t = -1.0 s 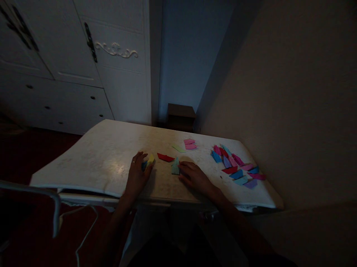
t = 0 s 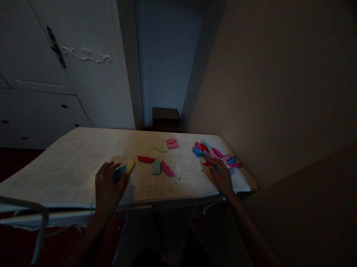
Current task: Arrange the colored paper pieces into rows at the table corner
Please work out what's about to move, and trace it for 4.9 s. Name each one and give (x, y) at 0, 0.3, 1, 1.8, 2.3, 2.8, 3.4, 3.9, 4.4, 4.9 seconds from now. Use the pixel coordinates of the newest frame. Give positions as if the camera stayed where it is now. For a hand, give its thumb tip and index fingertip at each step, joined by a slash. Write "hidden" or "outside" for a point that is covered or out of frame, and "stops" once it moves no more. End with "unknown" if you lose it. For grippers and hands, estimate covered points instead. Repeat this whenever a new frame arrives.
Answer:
light pink folded paper: (172, 141) (172, 141) (163, 146) (145, 155) (147, 169) (147, 169) (147, 169) hidden hidden hidden
light pink folded paper: (173, 146) (173, 146) (161, 154) (139, 168) (129, 172) (145, 163) (159, 156) (156, 155) hidden hidden
pile of colored paper pieces: (215, 156) (212, 156) (198, 154) (191, 153) (191, 154) (191, 153) (190, 154) (176, 156) (151, 158) (159, 159)
left hand: (126, 172)/(123, 164) (164, 144)/(162, 135) (174, 151)/(178, 147) (146, 159)/(152, 145) (138, 159)/(142, 143) unknown
right hand: (211, 166)/(208, 161) (222, 158)/(226, 150) (197, 152)/(198, 144) (192, 153)/(192, 147) (193, 152)/(193, 146) (193, 152)/(192, 146) (198, 143)/(198, 137) (172, 150)/(173, 144) (147, 148)/(149, 150) (165, 151)/(163, 147)

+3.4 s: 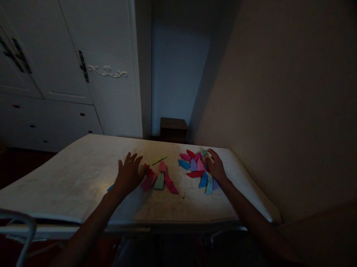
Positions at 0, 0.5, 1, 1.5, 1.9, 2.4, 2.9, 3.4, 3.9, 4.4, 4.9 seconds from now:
pile of colored paper pieces: (197, 167) (181, 168) (154, 168) (162, 170) (163, 170) (163, 173) (169, 173) (173, 173) (174, 170) (169, 170) (163, 170)
left hand: (147, 165)/(144, 158) (157, 182)/(162, 172) (150, 174)/(147, 166) (153, 176)/(151, 170) (153, 176)/(153, 168) (152, 175)/(151, 171) (152, 174)/(151, 170) (161, 181)/(164, 174) (178, 185)/(181, 177) (170, 177)/(168, 173) (161, 169)/(162, 163)
right hand: (206, 156)/(206, 149) (178, 161)/(179, 154) (152, 157)/(154, 160) (170, 162)/(168, 158) (155, 179)/(151, 164) (163, 169)/(156, 161) (195, 164)/(196, 156) (205, 178)/(205, 164) (204, 192)/(199, 179) (190, 187)/(186, 176) (177, 178)/(173, 172)

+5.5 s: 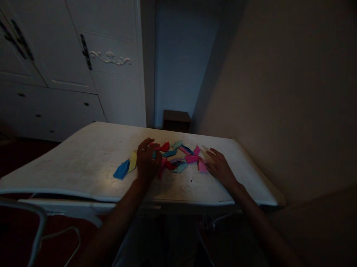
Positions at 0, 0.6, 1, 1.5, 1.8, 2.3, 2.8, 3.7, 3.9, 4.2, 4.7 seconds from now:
pile of colored paper pieces: (174, 156) (167, 157) (155, 154) (121, 149) (125, 150) (127, 150) (130, 152) (134, 148) (133, 147) stops
left hand: (158, 150)/(159, 145) (149, 170)/(142, 150) (148, 169)/(142, 150) (115, 157)/(110, 151) (119, 160)/(117, 154) (122, 162)/(122, 154) (113, 155)/(112, 153) (138, 165)/(138, 159) (133, 162)/(131, 155) (131, 161)/(128, 153) (116, 159)/(112, 157)
right hand: (205, 162)/(204, 153) (185, 154)/(185, 143) (162, 152)/(163, 144) (133, 143)/(132, 143) (135, 141)/(134, 143) (135, 154)/(134, 155) (164, 166)/(160, 168) (154, 169)/(148, 166) (149, 168)/(141, 162) (154, 161)/(145, 155) (152, 159)/(150, 147)

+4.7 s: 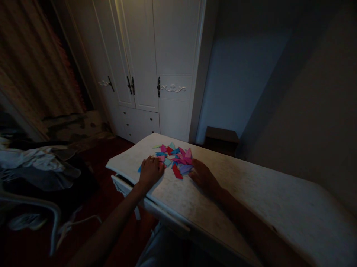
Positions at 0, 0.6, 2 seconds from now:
left hand: (163, 164)/(160, 161) (163, 164)/(164, 162) (168, 161)/(169, 156)
right hand: (190, 173)/(190, 161) (184, 160)/(182, 158) (203, 161)/(203, 154)

